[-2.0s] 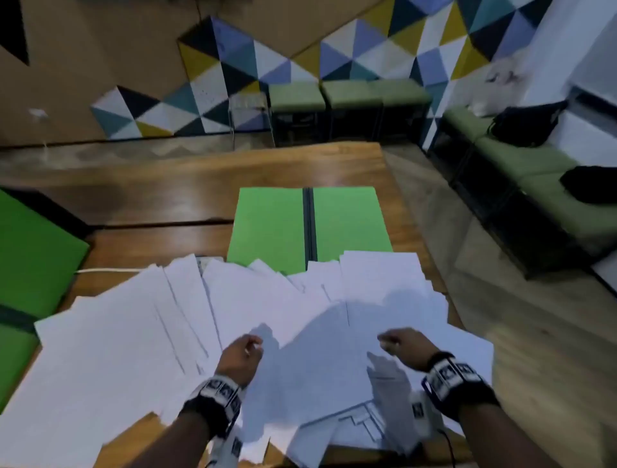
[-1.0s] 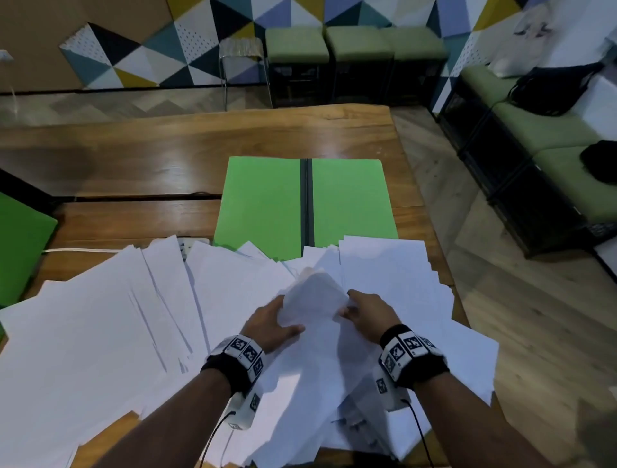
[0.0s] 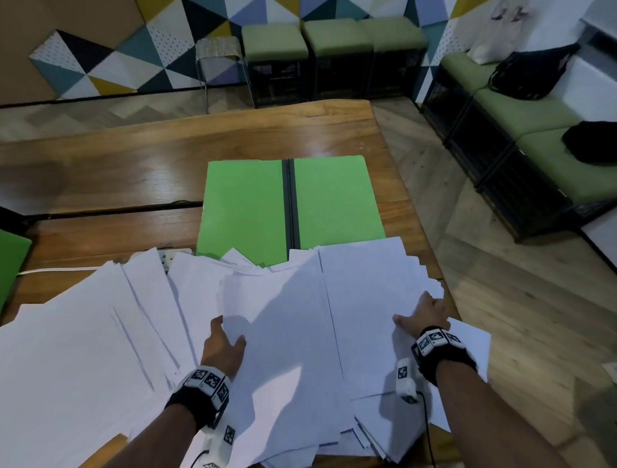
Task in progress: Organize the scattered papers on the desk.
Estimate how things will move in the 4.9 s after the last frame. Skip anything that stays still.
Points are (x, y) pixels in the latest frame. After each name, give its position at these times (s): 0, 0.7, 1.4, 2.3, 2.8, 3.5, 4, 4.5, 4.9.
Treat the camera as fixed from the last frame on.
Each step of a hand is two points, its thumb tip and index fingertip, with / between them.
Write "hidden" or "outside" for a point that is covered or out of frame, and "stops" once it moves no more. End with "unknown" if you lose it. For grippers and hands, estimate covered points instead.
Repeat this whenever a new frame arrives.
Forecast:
main stack of white papers: (284, 357) (279, 354) (289, 362) (263, 352) (294, 346) (291, 343) (286, 348) (289, 350) (281, 346)
bunch of white sheets: (371, 317) (366, 327) (353, 339) (343, 327) hidden hidden hidden hidden hidden
left hand: (241, 336)/(221, 318) (221, 343)/(208, 328) (244, 357)/(222, 333) (244, 332)/(230, 320) (261, 320)/(240, 312) (251, 272)/(238, 274) (255, 284)/(249, 271) (248, 286)/(244, 279) (247, 289)/(218, 285)
right hand: (395, 319)/(425, 299) (411, 308)/(405, 289) (372, 338)/(385, 304) (376, 297)/(385, 282) (331, 307)/(339, 279) (324, 304)/(332, 281) (318, 313)/(327, 287) (321, 322)/(327, 286) (320, 300)/(325, 278)

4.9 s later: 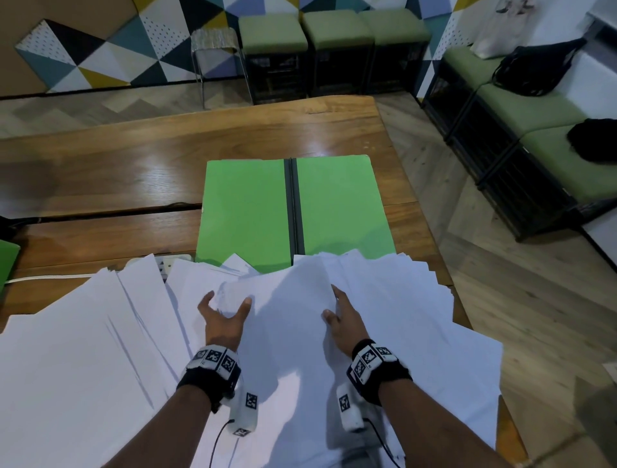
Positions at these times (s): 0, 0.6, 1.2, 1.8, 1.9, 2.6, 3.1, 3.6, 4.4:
main stack of white papers: (287, 359) (284, 368) (285, 374) (291, 374) (291, 374) (291, 379) (292, 383) (296, 376) (281, 370)
bunch of white sheets: hidden hidden hidden (357, 326) (356, 326) (384, 357) (397, 324) hidden hidden
left hand: (251, 299)/(219, 294) (238, 338)/(223, 329) (248, 344)/(229, 336) (247, 349)/(227, 336) (247, 349)/(228, 336) (249, 349)/(229, 337) (244, 349)/(227, 339) (242, 336)/(219, 332) (229, 294)/(227, 290)
right hand: (327, 310)/(331, 286) (344, 319)/(357, 305) (352, 316)/(369, 305) (365, 316)/(381, 295) (371, 317)/(377, 301) (406, 332)/(429, 312) (434, 299)/(440, 277) (338, 337)/(354, 298) (310, 307)/(318, 291)

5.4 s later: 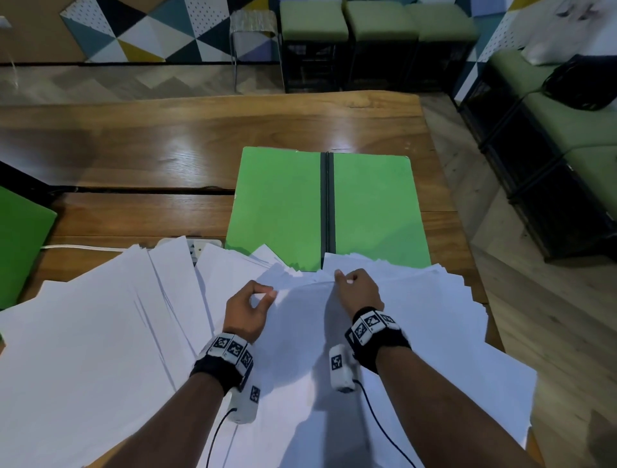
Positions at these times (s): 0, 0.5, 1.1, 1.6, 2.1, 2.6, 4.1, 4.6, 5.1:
main stack of white papers: (304, 371) (313, 373) (322, 383) (324, 387) (318, 390) (329, 391) (323, 385) (324, 384) (330, 392)
bunch of white sheets: hidden (430, 338) (418, 361) (419, 372) (459, 327) hidden hidden hidden hidden
bunch of white sheets: hidden hidden hidden hidden hidden (474, 402) (445, 381) (439, 370) (460, 348)
left hand: (274, 291)/(272, 293) (264, 297)/(261, 295) (283, 335)/(266, 329) (286, 346)/(265, 333) (280, 341)/(260, 329) (283, 335)/(253, 312) (278, 313)/(255, 299) (289, 340)/(255, 317) (292, 338)/(281, 324)
right hand: (341, 271)/(346, 281) (357, 271)/(346, 287) (439, 343)/(473, 337) (449, 348)/(461, 332) (493, 309)/(502, 296) (367, 360)/(393, 333) (428, 332)/(440, 305) (435, 342)/(439, 324) (466, 307)/(462, 281)

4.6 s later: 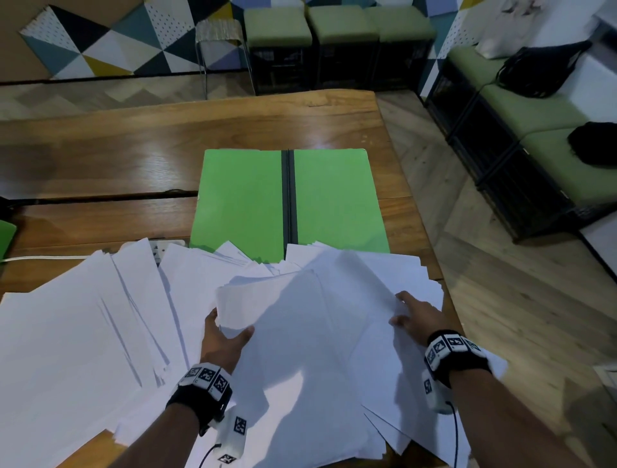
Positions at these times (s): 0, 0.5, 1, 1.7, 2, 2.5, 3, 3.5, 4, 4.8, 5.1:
main stack of white papers: (289, 367) (291, 371) (281, 391) (258, 377) (285, 357) (281, 355) (278, 357) (280, 360) (268, 365) (269, 371) (269, 372)
bunch of white sheets: (395, 343) (407, 317) (339, 327) (313, 333) hidden hidden hidden hidden hidden hidden hidden
bunch of off-white sheets: hidden hidden hidden hidden hidden hidden hidden hidden (331, 307) (338, 315) (337, 319)
left hand: (252, 328)/(220, 310) (252, 324)/(242, 313) (231, 286)/(223, 273) (225, 294)/(228, 291) (233, 292)/(227, 288) (237, 268)/(230, 254) (240, 279)/(240, 274) (253, 293)/(231, 282) (222, 317)/(212, 315) (229, 333)/(215, 328) (230, 335)/(217, 332)
right hand: (393, 318)/(397, 301) (415, 281)/(409, 257) (363, 286)/(365, 270) (350, 290)/(353, 305) (328, 305)/(330, 323) (314, 286)/(313, 248) (295, 283)/(293, 263) (298, 287)/(299, 266) (340, 320)/(361, 304) (340, 328)/(361, 325) (335, 341)/(359, 338)

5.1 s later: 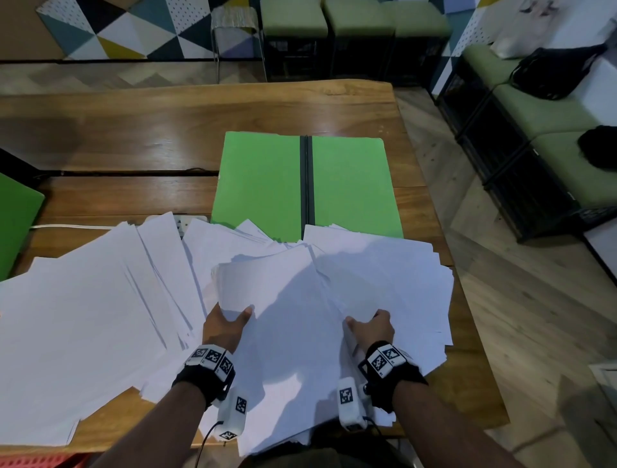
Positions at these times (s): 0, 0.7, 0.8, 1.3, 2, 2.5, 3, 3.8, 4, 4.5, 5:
bunch of off-white sheets: (352, 297) (352, 296) (351, 297) (347, 291) (361, 223) hidden hidden hidden hidden hidden hidden
left hand: (251, 306)/(237, 303) (253, 308)/(237, 299) (253, 309)/(236, 299) (242, 310)/(226, 298) (246, 295)/(235, 288) (240, 290)/(235, 291) (242, 266)/(221, 247) (241, 261)/(239, 252) (248, 256)/(244, 251) (253, 259)/(253, 253) (260, 262)/(249, 255)
right hand: (350, 317)/(373, 316) (342, 316)/(351, 319) (350, 308)/(353, 312) (367, 283)/(376, 279) (406, 178)/(412, 177) (322, 287)/(334, 271) (311, 287)/(326, 261) (302, 266)/(317, 237) (300, 270)/(302, 244) (298, 273)/(298, 247) (310, 262)/(318, 248)

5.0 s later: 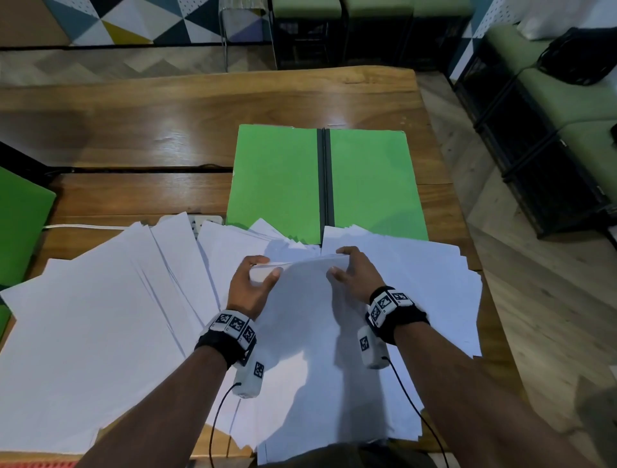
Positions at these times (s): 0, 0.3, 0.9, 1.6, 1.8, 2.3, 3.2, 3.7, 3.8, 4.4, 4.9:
main stack of white papers: (313, 349) (318, 351) (320, 353) (319, 354) (318, 354) (322, 347) (320, 342) (322, 346) (322, 348) (325, 353) (334, 350)
bunch of white sheets: (419, 294) (419, 294) (404, 308) (413, 295) (448, 246) hidden hidden hidden hidden hidden hidden
bunch of white sheets: hidden hidden hidden hidden hidden (423, 296) (405, 306) (407, 314) (406, 316) (436, 237) hidden
left hand: (281, 269)/(269, 261) (282, 298)/(275, 292) (287, 318)/(275, 301) (283, 319)/(268, 302) (280, 311)/(269, 303) (287, 304)/(267, 300) (290, 318)/(263, 300) (289, 319)/(261, 299) (289, 318)/(262, 300) (278, 311)/(259, 301) (274, 308)/(256, 300)
right hand: (331, 268)/(339, 251) (347, 262)/(349, 245) (386, 272)/(400, 255) (427, 243)/(432, 231) (476, 201)/(488, 192) (351, 301)/(358, 288) (395, 262)/(399, 238) (401, 278)/(413, 257) (406, 278)/(413, 264) (484, 231)/(492, 218) (378, 323)/(388, 305)

